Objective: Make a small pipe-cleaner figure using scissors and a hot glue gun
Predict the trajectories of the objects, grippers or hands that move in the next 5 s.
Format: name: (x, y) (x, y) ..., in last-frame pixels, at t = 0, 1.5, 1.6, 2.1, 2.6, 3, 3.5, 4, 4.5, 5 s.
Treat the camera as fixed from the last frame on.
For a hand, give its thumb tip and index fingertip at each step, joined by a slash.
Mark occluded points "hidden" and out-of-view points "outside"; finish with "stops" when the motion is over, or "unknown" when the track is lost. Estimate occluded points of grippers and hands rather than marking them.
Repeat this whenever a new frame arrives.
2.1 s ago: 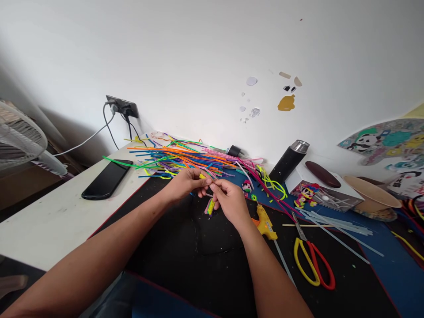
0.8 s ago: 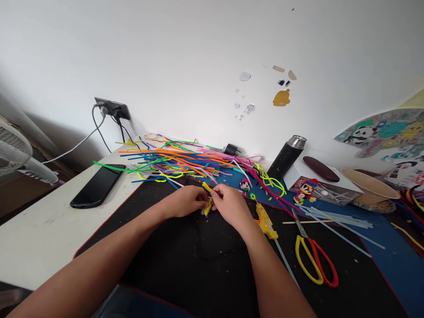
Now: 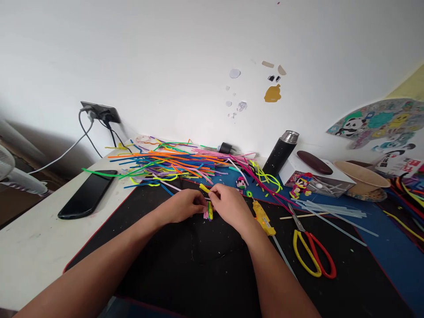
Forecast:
yellow hot glue gun: (263, 219) (263, 219) (263, 219) (263, 219) (263, 219) (263, 219) (260, 219) (260, 222) (225, 182) (213, 158)
pink, green and yellow pipe-cleaner figure: (209, 211) (193, 176) (191, 175) (186, 171) (191, 173) (192, 175) (199, 184) (208, 203) (203, 203) (199, 185)
small folded yellow pipe-cleaner piece: (205, 189) (209, 180) (212, 188) (206, 208) (207, 210) (206, 214) stops
left hand: (207, 209)/(205, 208) (197, 175)/(196, 175) (196, 176)/(196, 174) (188, 170)/(190, 170) (192, 173)/(193, 173) (193, 174)/(194, 173) (201, 183)/(201, 181) (212, 200)/(213, 198) (205, 198)/(210, 196) (200, 183)/(201, 180)
right hand: (211, 192)/(209, 198) (213, 185)/(213, 189) (217, 193)/(216, 198) (215, 212)/(213, 214) (217, 214)/(215, 215) (225, 208)/(222, 206) (241, 241)/(240, 227) (245, 237)/(242, 232) (213, 206)/(208, 200) (208, 175)/(215, 182)

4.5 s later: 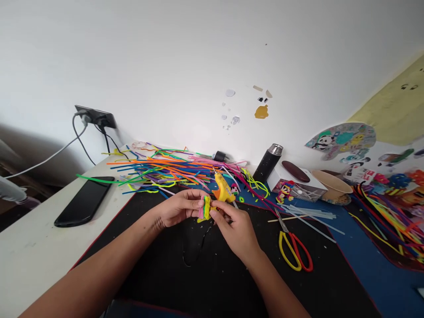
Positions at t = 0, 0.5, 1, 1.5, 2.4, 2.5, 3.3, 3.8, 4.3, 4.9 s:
yellow hot glue gun: (223, 189) (213, 168) (224, 173) (232, 183) (225, 189) stops
pink, green and yellow pipe-cleaner figure: (205, 208) (201, 193) (205, 198) (206, 203) (192, 178) stops
left hand: (206, 204)/(209, 201) (201, 190)/(201, 187) (205, 195)/(206, 191) (206, 198)/(206, 197) (193, 177)/(190, 175) (195, 179)/(191, 175) stops
right hand: (212, 210)/(207, 206) (208, 183)/(213, 189) (214, 188)/(214, 184) (215, 189)/(209, 182) (223, 186)/(210, 202) (221, 187)/(209, 204) (216, 190)/(211, 212) stops

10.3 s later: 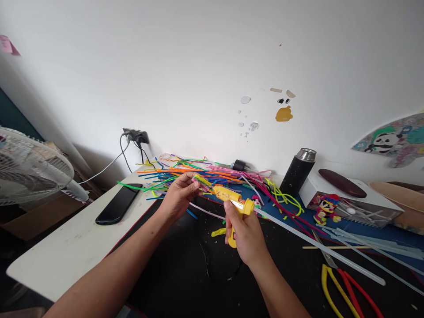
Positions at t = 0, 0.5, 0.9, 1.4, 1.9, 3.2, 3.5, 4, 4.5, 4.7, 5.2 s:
yellow hot glue gun: (231, 198) (234, 197) (232, 198) (232, 198) (232, 197) (230, 200) (230, 200) (230, 200) (230, 199) (227, 201) (246, 208)
left hand: (202, 183)/(201, 178) (201, 184)/(200, 178) (200, 183)/(199, 177) (202, 184)/(201, 178) (202, 184)/(201, 178) (200, 182)/(199, 177) (200, 182)/(199, 177) (200, 182)/(199, 177) (197, 180)/(196, 176) (194, 176)/(192, 173) (195, 179)/(194, 177)
right hand: (225, 199)/(229, 226) (227, 198)/(230, 226) (225, 199)/(230, 228) (225, 199)/(229, 227) (226, 198)/(225, 223) (225, 200)/(227, 228) (225, 200)/(227, 229) (224, 200)/(227, 228) (224, 200)/(226, 227) (221, 201)/(219, 225) (244, 205)/(228, 218)

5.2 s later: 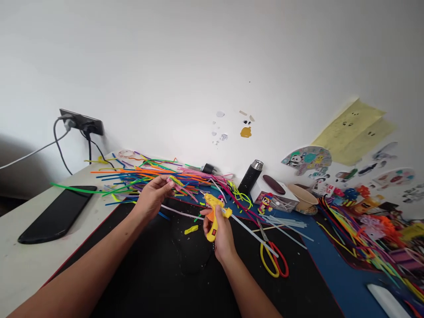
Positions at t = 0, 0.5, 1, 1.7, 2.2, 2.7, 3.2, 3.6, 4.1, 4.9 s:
yellow hot glue gun: (215, 207) (234, 231) (234, 235) stops
pink, green and yellow pipe-cleaner figure: (176, 184) (179, 187) (179, 190) (183, 193) (186, 195) (192, 202) (196, 203) (193, 201) stops
small folded yellow pipe-cleaner piece: (191, 230) (191, 230) (191, 230) (189, 230) (192, 201) stops
left hand: (176, 183)/(172, 181) (180, 187)/(177, 185) (181, 189)/(178, 187) (185, 191)/(182, 190) (189, 195)/(186, 193) (195, 202)/(192, 197) (196, 203)/(194, 199) (197, 202)/(196, 190) (196, 201)/(197, 193) (194, 196)/(193, 193)
right hand: (218, 204)/(202, 216) (234, 220)/(224, 230) (228, 244)/(220, 265) (192, 231)/(188, 229) (193, 200)/(193, 203) (196, 199)/(196, 202) (199, 199)/(201, 202) (200, 200)/(196, 202) (199, 202)/(192, 201) (206, 196)/(201, 193)

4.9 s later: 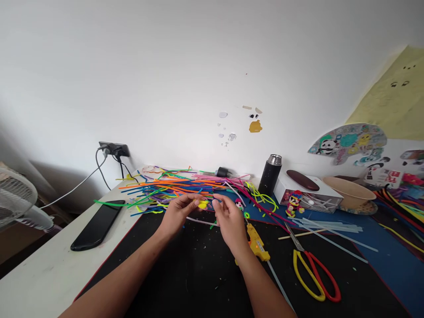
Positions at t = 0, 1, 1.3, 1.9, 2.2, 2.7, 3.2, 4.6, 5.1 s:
left hand: (202, 201)/(202, 198) (206, 207)/(206, 202) (205, 207)/(204, 209) stops
right hand: (213, 200)/(211, 197) (209, 204)/(204, 212) (206, 206)/(203, 217) (205, 205)/(201, 205) (209, 201)/(204, 211) (210, 201)/(209, 217) (206, 205)/(207, 220) (206, 205)/(202, 209) (207, 205)/(201, 209)

